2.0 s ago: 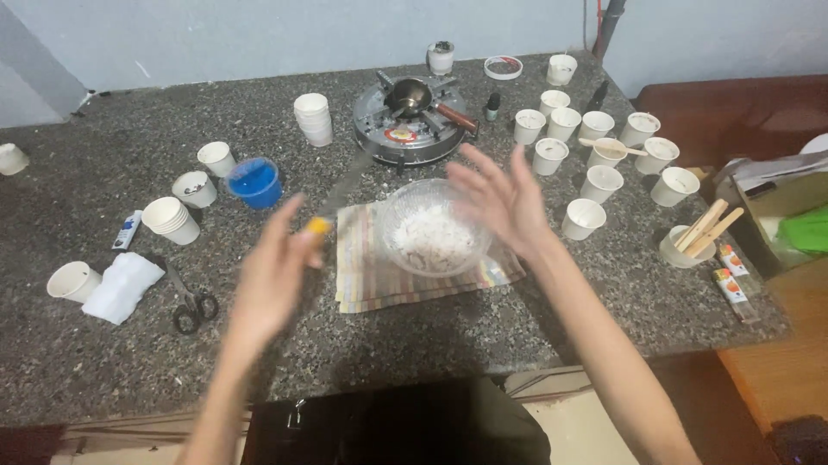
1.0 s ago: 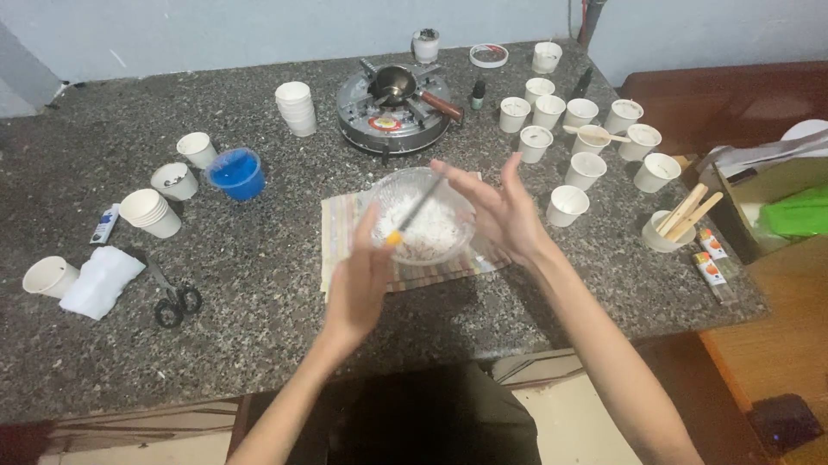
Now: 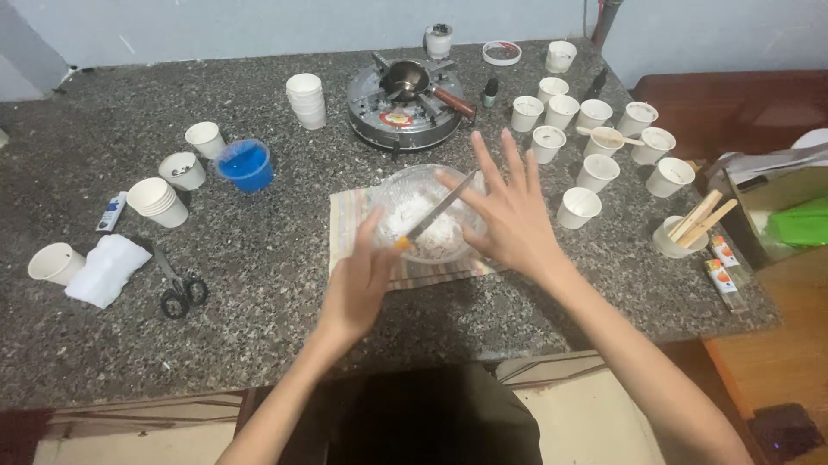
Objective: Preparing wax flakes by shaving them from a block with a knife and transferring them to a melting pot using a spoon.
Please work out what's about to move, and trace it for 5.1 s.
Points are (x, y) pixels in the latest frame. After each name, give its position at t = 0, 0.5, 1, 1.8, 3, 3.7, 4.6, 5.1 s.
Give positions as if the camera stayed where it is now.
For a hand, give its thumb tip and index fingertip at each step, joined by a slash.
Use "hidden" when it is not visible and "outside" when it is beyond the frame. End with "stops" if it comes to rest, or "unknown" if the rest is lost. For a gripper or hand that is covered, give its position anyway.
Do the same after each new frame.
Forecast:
knife with yellow handle: (417, 230) (430, 237) (396, 216) (417, 232) (381, 221) (383, 225) (381, 224) (372, 211)
left hand: (386, 252)/(380, 214) (408, 254)/(403, 220) (377, 240)/(362, 205) (398, 245)/(384, 214) (376, 237)/(351, 205) (361, 248)/(347, 213) (364, 240)/(347, 214) (359, 233)/(341, 197)
right hand: (467, 228)/(435, 173) (519, 169)/(489, 129) (530, 180)/(506, 123) (558, 134)/(486, 117) (547, 160)/(501, 122) (501, 210)/(496, 129) (491, 188)/(478, 131) (437, 257)/(434, 197)

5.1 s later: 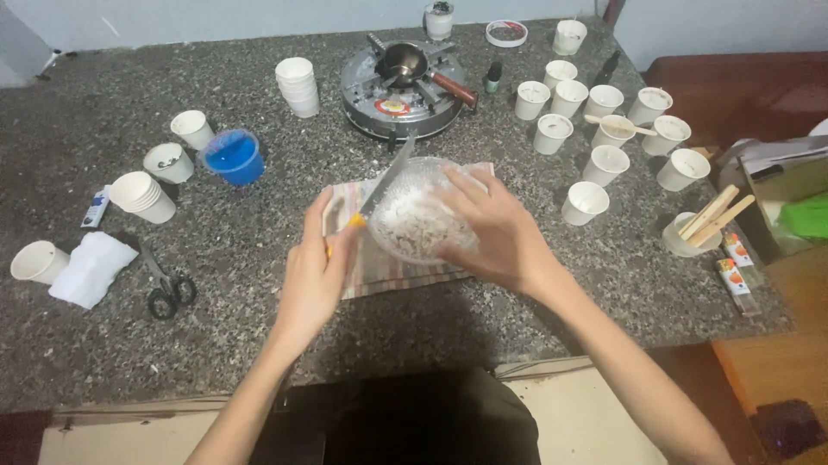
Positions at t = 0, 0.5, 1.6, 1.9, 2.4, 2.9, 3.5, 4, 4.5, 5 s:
knife with yellow handle: (365, 211) (367, 213) (419, 253) (377, 230) (385, 227) (393, 229) (430, 255) (409, 240) (397, 241) (379, 237)
left hand: (351, 235)/(332, 195) (343, 229)/(334, 195) (392, 280)/(393, 228) (349, 249)/(348, 212) (361, 253)/(355, 210) (373, 255)/(368, 224) (418, 267)/(409, 232) (386, 258)/(388, 224) (373, 262)/(372, 229) (358, 258)/(351, 227)
right hand: (435, 258)/(433, 194) (446, 263)/(445, 234) (472, 231)/(449, 186) (479, 230)/(451, 170) (538, 150)/(449, 156) (559, 159)/(462, 148) (536, 166)/(431, 171) (510, 166)/(433, 166) (470, 169)/(429, 170) (444, 187)/(462, 144)

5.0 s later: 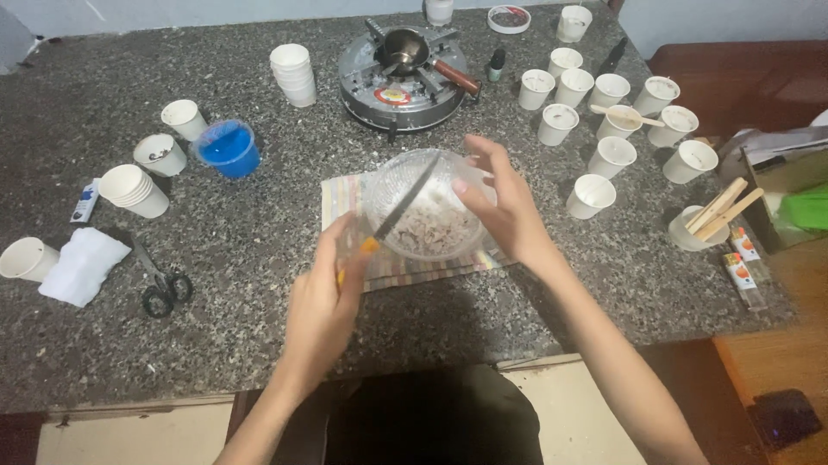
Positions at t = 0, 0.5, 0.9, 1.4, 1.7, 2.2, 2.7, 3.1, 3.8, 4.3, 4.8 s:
knife with yellow handle: (382, 232) (389, 236) (399, 238) (391, 239) (393, 239) (394, 244) (401, 250) (397, 248) (400, 249) (406, 255) (368, 245)
left hand: (360, 255)/(352, 222) (368, 260)/(365, 223) (375, 264)/(346, 218) (376, 268)/(335, 219) (377, 269)/(336, 218) (379, 271)/(339, 218) (380, 275)/(363, 227) (374, 269)/(359, 230) (375, 270)/(364, 232) (383, 271)/(378, 233) (348, 261)/(356, 252)
right hand: (449, 180)/(468, 135) (457, 183)/(506, 115) (491, 171)/(449, 159) (485, 173)/(446, 162) (484, 174)/(448, 161) (487, 177)/(459, 151) (489, 179)/(471, 140) (491, 182)/(462, 147) (486, 183)/(452, 158) (487, 193)/(457, 154) (489, 161)/(505, 135)

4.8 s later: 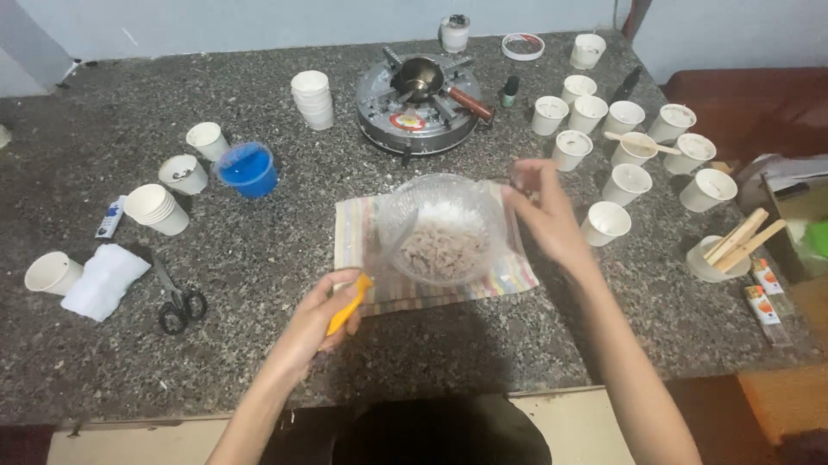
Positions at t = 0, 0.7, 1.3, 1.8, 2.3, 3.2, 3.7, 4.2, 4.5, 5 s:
knife with yellow handle: (376, 267) (369, 240) (324, 271) (392, 258) (305, 293) (361, 301) (355, 210) (358, 259) (375, 268) (385, 282)
left hand: (356, 284)/(365, 274) (349, 252)/(344, 252) (299, 292)/(298, 267) (365, 276)/(354, 244) (276, 325)/(253, 292) (331, 327)/(325, 285) (330, 210)/(324, 177) (326, 252)/(328, 218) (344, 268)/(345, 227) (357, 299)/(345, 255)
right hand: (499, 188)/(515, 161) (482, 192)/(481, 180) (499, 192)/(488, 187) (497, 192)/(489, 191) (491, 193)/(494, 184) (497, 196)/(500, 180) (498, 194)/(498, 170) (509, 216)/(519, 159) (509, 220)/(526, 168) (510, 218)/(521, 172)

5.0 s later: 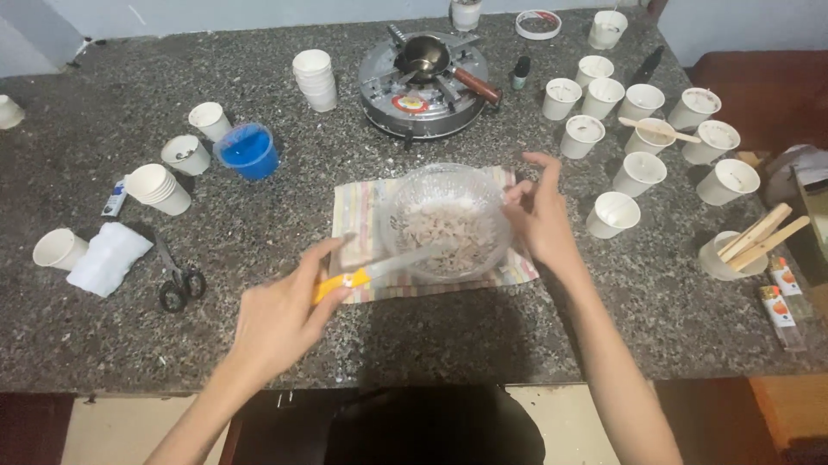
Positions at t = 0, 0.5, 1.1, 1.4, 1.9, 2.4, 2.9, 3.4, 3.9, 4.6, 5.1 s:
knife with yellow handle: (376, 270) (296, 285) (284, 291) stops
clear plastic bowl of wax flakes: (445, 222) (443, 221) (443, 221) (443, 221) (443, 221) (458, 219) (516, 226) (421, 208) (232, 234) (222, 231) (222, 231)
round metal portable stove: (423, 89) (423, 89) (423, 89) (423, 89) (420, 81) (419, 95) (417, 139) (385, 155) stops
striped cloth: (419, 279) (419, 279) (419, 279) (419, 279) (419, 279) (419, 279) (419, 279) (419, 279) (419, 279) (418, 251) (434, 284)
left hand: (345, 286)/(336, 241) (268, 304)/(257, 265) (338, 222)/(332, 225) (376, 140)/(298, 80) (413, 135)/(384, 103) (405, 155)/(389, 127) (423, 209)/(408, 189) (326, 214)/(339, 205) (114, 251)/(148, 227) (336, 314)/(344, 292) (343, 313)/(356, 288)
right hand: (510, 207)/(523, 160) (532, 180)/(522, 174) (521, 173)/(532, 150) (487, 134)/(523, 97) (483, 185)/(500, 129) (508, 212)/(504, 158) (558, 223)/(584, 162) (491, 194)/(513, 138) (284, 221)/(304, 176) (493, 302)/(485, 279) (510, 246)/(505, 236)

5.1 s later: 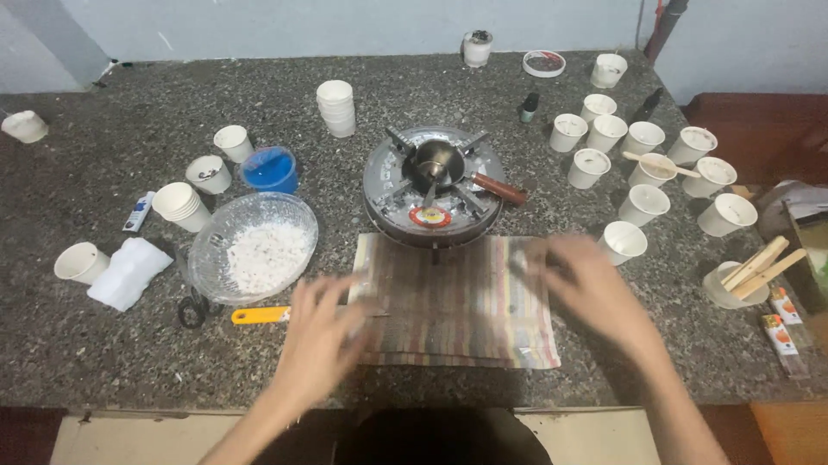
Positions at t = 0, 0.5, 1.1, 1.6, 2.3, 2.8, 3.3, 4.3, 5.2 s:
round metal portable stove: (433, 189) (439, 191) (441, 214) stops
small metal melting pot with wooden handle: (436, 164) (441, 170) (443, 192) (437, 199) (454, 178) (453, 177) (469, 173) (271, 194) (302, 193)
metal spoon: (431, 191) (431, 191) (431, 191) (431, 191) (424, 216) (413, 206) (308, 219) (213, 271) (207, 267)
left hand: (366, 332)/(380, 307) (385, 216)/(380, 202) (392, 241)/(382, 211) (258, 248)/(262, 229) (426, 229)/(412, 250) (394, 217)/(398, 239) (264, 242)/(277, 256) (173, 273)/(183, 276) (167, 272)/(187, 275)
right hand: (529, 270)/(523, 261) (498, 204)/(505, 195) (508, 223)/(523, 224) (487, 204)/(496, 236) (502, 210)/(508, 238) (492, 221)/(506, 240) (506, 214)/(511, 229) (307, 218)/(316, 254) (337, 230)/(359, 239)

